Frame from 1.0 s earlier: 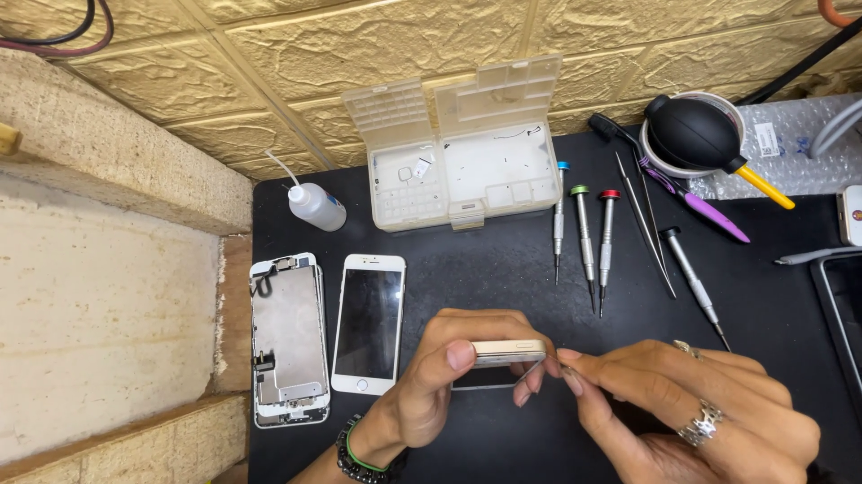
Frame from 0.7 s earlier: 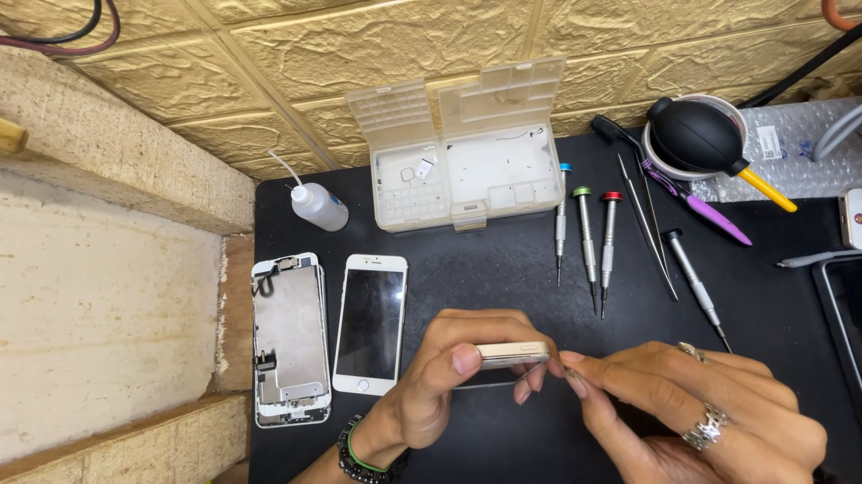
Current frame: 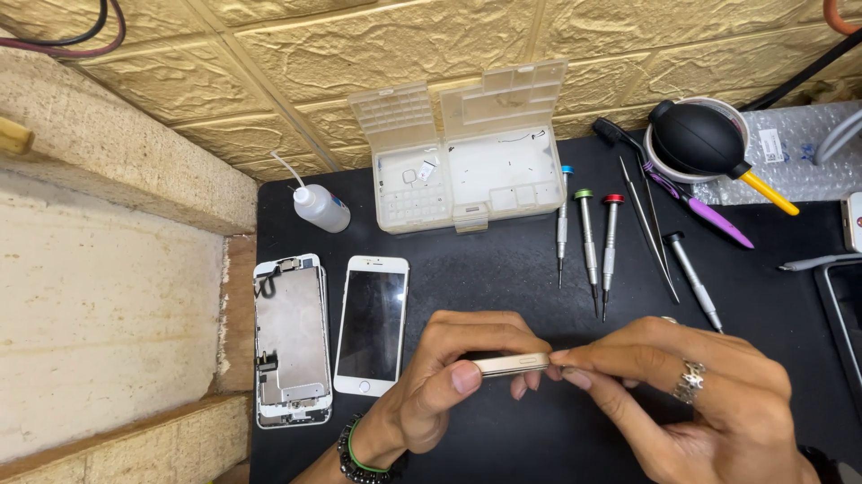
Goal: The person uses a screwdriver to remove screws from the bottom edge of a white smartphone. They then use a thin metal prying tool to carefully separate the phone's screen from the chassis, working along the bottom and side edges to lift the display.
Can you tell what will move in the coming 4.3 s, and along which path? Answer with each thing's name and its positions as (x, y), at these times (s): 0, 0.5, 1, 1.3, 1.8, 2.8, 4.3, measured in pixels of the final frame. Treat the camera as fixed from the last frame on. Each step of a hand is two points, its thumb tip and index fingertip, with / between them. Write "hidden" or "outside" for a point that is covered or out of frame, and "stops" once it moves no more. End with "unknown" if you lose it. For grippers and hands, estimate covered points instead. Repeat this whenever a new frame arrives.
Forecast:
white and gold smartphone: (509, 364) (498, 370) (489, 363) (492, 358) (498, 351) (496, 352) (503, 351)
thin metal prying tool: (558, 366) (553, 362) (570, 352) (555, 361) (552, 355) stops
left hand: (477, 363)/(550, 377) (466, 336)/(550, 391) (454, 309)/(546, 383) (453, 307)/(544, 379) (459, 320)/(543, 369) (455, 328)/(540, 374) (468, 350)/(542, 366)
right hand: (565, 372)/(565, 363) (567, 374)/(554, 350) (566, 353)/(573, 350) (544, 356)/(563, 352) stops

